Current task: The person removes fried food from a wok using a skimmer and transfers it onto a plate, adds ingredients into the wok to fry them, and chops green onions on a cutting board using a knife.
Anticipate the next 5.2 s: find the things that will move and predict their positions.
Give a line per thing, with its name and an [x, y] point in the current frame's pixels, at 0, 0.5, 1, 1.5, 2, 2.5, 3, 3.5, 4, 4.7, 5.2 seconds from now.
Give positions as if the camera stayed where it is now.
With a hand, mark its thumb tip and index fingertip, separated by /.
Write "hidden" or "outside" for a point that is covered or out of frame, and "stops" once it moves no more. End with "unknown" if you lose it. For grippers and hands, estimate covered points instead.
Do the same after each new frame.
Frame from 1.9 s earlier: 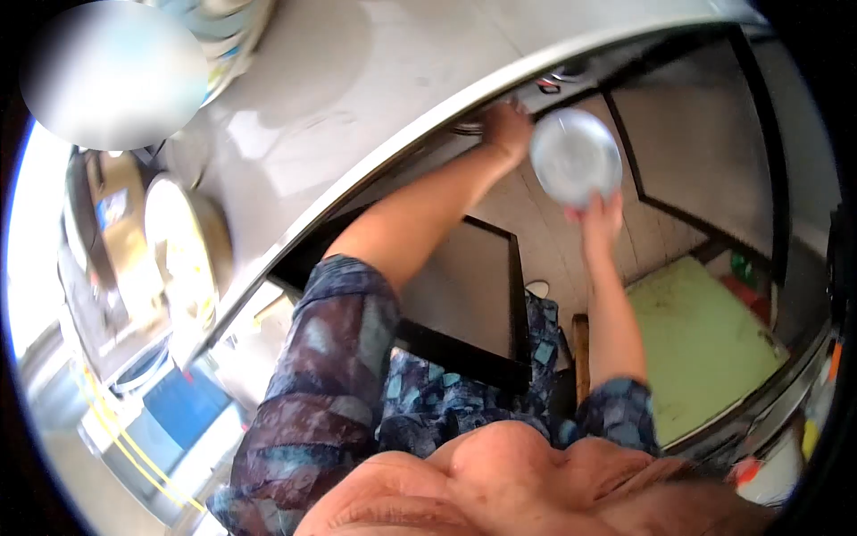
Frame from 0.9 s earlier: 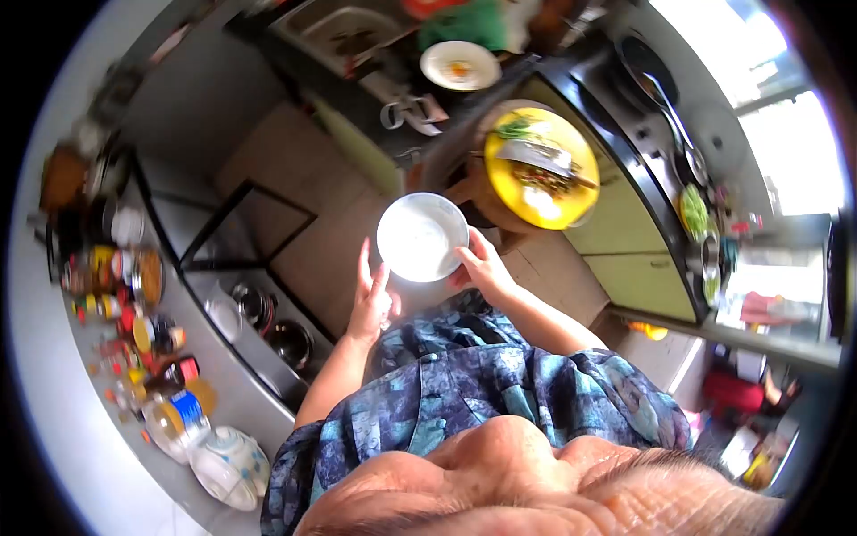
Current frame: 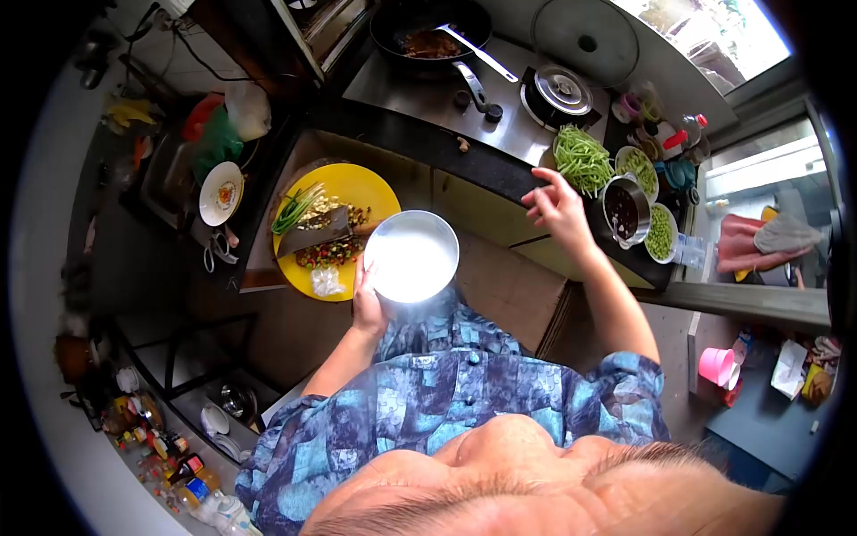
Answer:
white bowl: [411, 256] [399, 162] [395, 171] [392, 115] [387, 118] [382, 129] [392, 129] [393, 121] [392, 125] [396, 123] [392, 131]
long metal spatula: [475, 51] [475, 51] [475, 51] [475, 51] [464, 26] [487, 20] [493, 18] outside [438, 19] [460, 17] [480, 19]
crumpled white tissue: hidden hidden [408, 218] [390, 158] [392, 163] [393, 168] [395, 174] [394, 164] [395, 170] [397, 169] [394, 175]
fried meat pieces: [430, 44] [430, 44] [430, 44] [430, 44] [430, 44] [432, 44] [430, 49] [418, 42] [419, 36] [422, 25] [427, 37]
left hand: [369, 259]/[375, 245] [365, 168]/[362, 162] [365, 180]/[356, 180] [359, 119]/[358, 118] [355, 123]/[351, 127] [353, 139]/[348, 139] [363, 139]/[358, 138] [364, 129]/[359, 130] [365, 134]/[358, 137] [369, 133]/[362, 134] [364, 141]/[355, 143]
right hand: [537, 192]/[533, 173] [481, 115]/[472, 92] [461, 142]/[460, 138] [502, 126]/[501, 114] [493, 39]/[480, 30] outside outside outside outside [475, 10]/[466, 5] outside

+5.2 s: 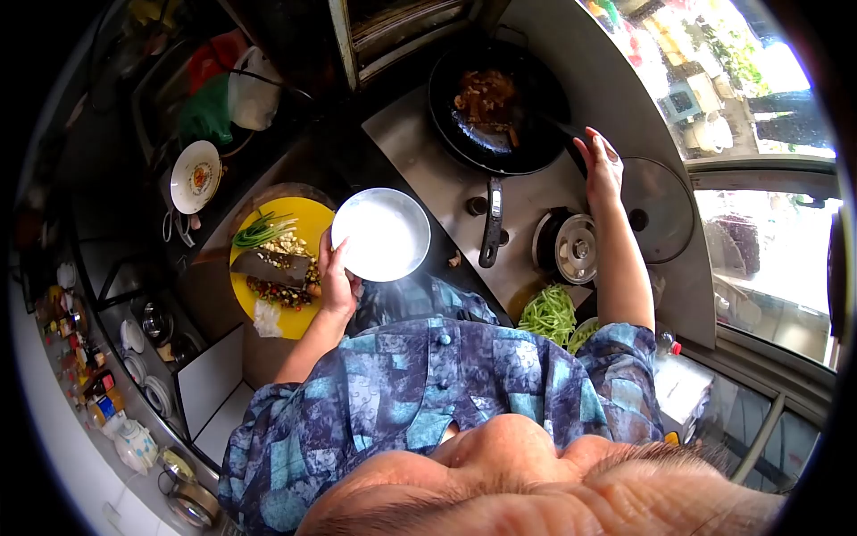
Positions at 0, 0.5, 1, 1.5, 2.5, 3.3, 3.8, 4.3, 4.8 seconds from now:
long metal spatula: [552, 126] [511, 106] [500, 157] [528, 148] [541, 109] [506, 152] [525, 123] [525, 144] [518, 173]
fried meat pieces: [487, 102] [475, 110] [486, 120] [490, 118] [478, 99] [472, 134] [487, 111] [484, 117] [479, 115]
right hand: [597, 136]/[589, 130] [526, 131]/[518, 121] [520, 177]/[510, 167] [559, 199]/[547, 183] [578, 131]/[571, 122] [547, 182]/[536, 173] [535, 157]/[528, 143] [545, 193]/[532, 174] [555, 234]/[538, 214]

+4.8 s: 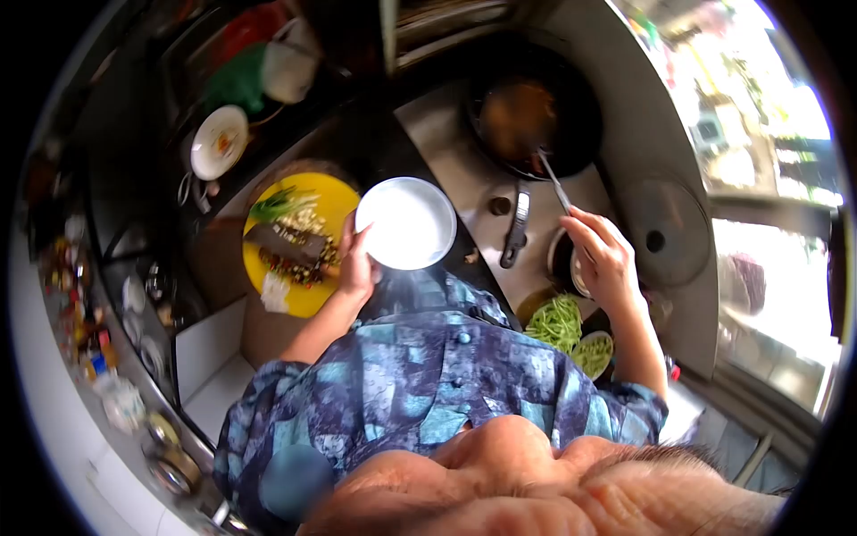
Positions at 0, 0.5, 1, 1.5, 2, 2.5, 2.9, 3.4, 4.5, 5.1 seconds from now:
white bowl: [406, 222] [409, 228] [408, 225] [404, 211] [410, 139] [423, 115] stops
long metal spatula: [552, 178] [555, 173] [613, 135] [560, 134] [549, 171] stops
kitchen cleaver: [287, 245] [287, 245] [287, 245] [287, 245] [287, 245] [287, 245] [287, 245] [302, 252] [317, 262] [322, 269]
crumpled white tissue: [376, 275] [378, 278] [378, 276] [378, 263] [399, 182] [397, 202] [293, 290] [210, 256] [193, 207] [193, 207]
crumpled clear plastic wrap: [276, 292] [276, 292] [276, 292] [276, 292] [276, 292] [276, 292] [276, 292] [276, 292] [234, 234] [194, 158]
left hand: [373, 223]/[371, 208] [374, 228]/[371, 211] [374, 225]/[371, 207] [374, 215]/[373, 202] [388, 143]/[386, 139] [391, 170]/[386, 162] [297, 295]/[277, 279] [211, 256]/[202, 253] [202, 250]/[199, 247] [268, 209]/[286, 184]
right hand: [582, 243]/[570, 220] [597, 234]/[584, 215] [651, 149]/[646, 141] [581, 194]/[571, 174] [547, 247]/[550, 243] [479, 305]/[481, 300] [360, 308]/[355, 297] [340, 290]/[330, 273] [320, 331]/[323, 317] [319, 340]/[324, 329]

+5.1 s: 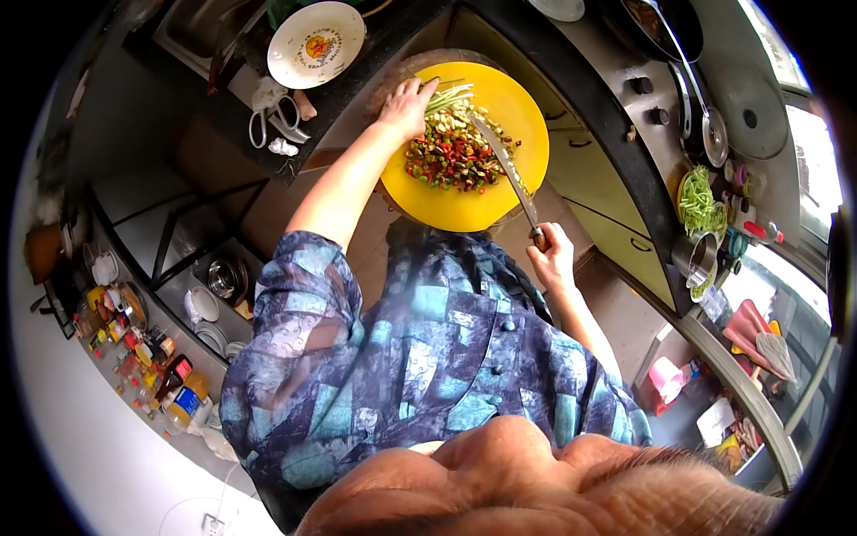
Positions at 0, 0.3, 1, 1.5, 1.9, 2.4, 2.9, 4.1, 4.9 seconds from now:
kitchen cleaver: [508, 167] [493, 182] [428, 147] [442, 165] [444, 158] [386, 187] [436, 141] [410, 150] [419, 154]
bunch of green onions: [445, 96] [435, 89] [368, 167] [390, 191] [421, 183] [424, 180] [427, 161] [442, 185] [442, 181]
left hand: [413, 113]/[434, 79] [414, 104]/[424, 81] [369, 187]/[381, 157] [391, 222]/[383, 201] [426, 219]/[404, 195] [429, 220]/[428, 212] [432, 174]/[420, 160] [441, 209]/[441, 196] [443, 205]/[443, 195]
right hand: [534, 247]/[538, 232] [525, 258]/[529, 247] [468, 189]/[470, 175] [479, 205]/[484, 195] [483, 213]/[489, 205] [460, 218]/[454, 209] [472, 196]/[477, 187] [456, 182]/[454, 170] [467, 195]/[466, 180]

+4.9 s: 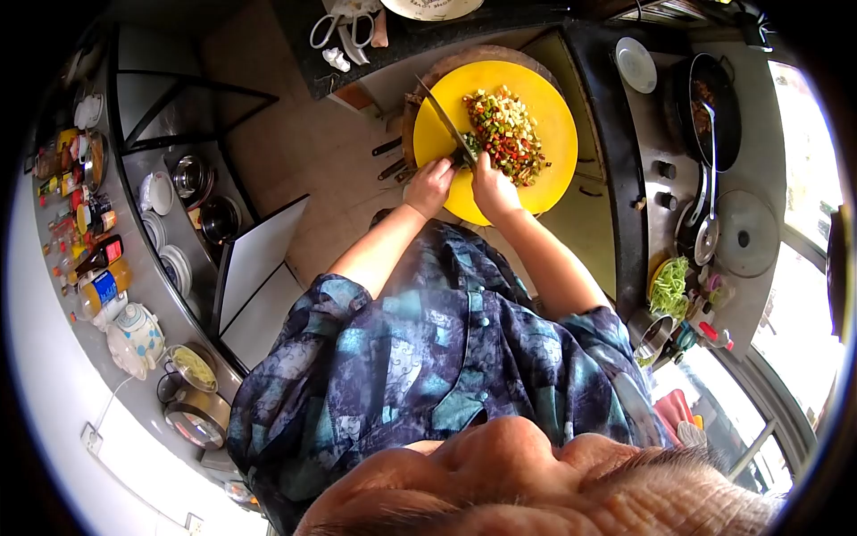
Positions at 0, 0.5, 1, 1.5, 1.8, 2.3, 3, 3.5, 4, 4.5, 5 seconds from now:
kitchen cleaver: [449, 123] [440, 122] [436, 126] [443, 130] [440, 121] [431, 126] [442, 147] [452, 120] [449, 176] [473, 142] [463, 143]
bunch of green onions: [459, 157] [460, 146] [455, 137] [465, 145] [462, 146] [462, 141] [462, 148] [455, 153] [464, 143] [451, 146] [443, 145]
left hand: [451, 178]/[455, 169] [448, 177]/[454, 168] [448, 172]/[450, 159] [451, 175]/[453, 166] [456, 174]/[456, 165] [447, 178]/[451, 172] [447, 176]/[451, 167] [446, 169]/[450, 160] [430, 181]/[430, 181] [443, 145]/[439, 142] [440, 152]/[433, 144]
right hand: [480, 179]/[484, 165] [465, 171]/[474, 161] [463, 170]/[467, 153] [478, 188]/[482, 173] [479, 168]/[482, 157] [470, 168]/[470, 154] [484, 192]/[487, 183] [475, 163]/[484, 160] [493, 218]/[494, 208] [492, 197]/[501, 192] [483, 197]/[492, 191]

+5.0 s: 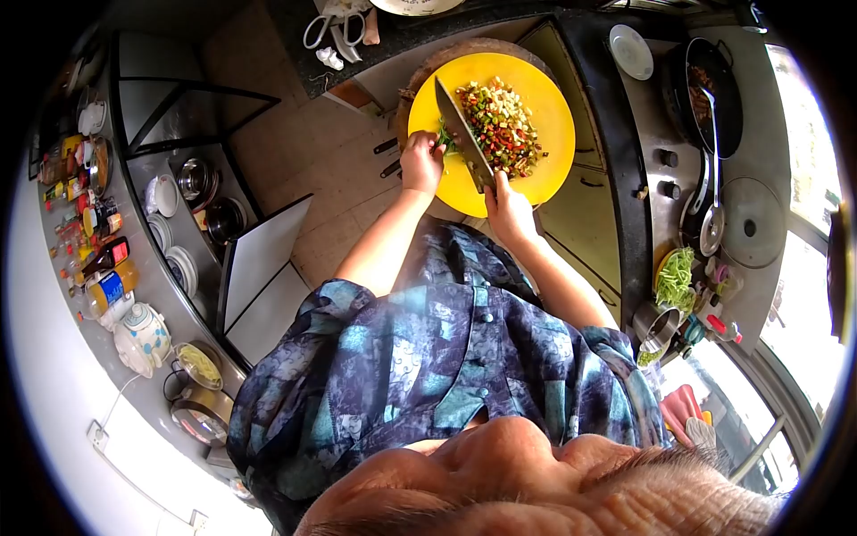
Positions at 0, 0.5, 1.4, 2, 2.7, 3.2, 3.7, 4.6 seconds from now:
kitchen cleaver: [465, 137] [436, 132] [448, 145] [441, 141] [517, 126] [504, 126] [505, 133] hidden
bunch of green onions: [446, 139] [461, 135] [469, 138] [468, 137] [497, 155] [477, 161] [346, 124] [90, 169]
left hand: [443, 146]/[435, 138] [442, 168]/[445, 161] [445, 175]/[448, 171] [445, 174]/[450, 168] [489, 153]/[490, 145] [479, 150]/[479, 145] [337, 118]/[341, 114] [69, 174]/[66, 178]
right hand: [487, 191]/[496, 184] [482, 181]/[479, 160] [481, 194]/[490, 180] [474, 183]/[483, 176] [509, 191]/[523, 170] [505, 188]/[514, 171] [468, 194]/[471, 175] [298, 176]/[298, 162]

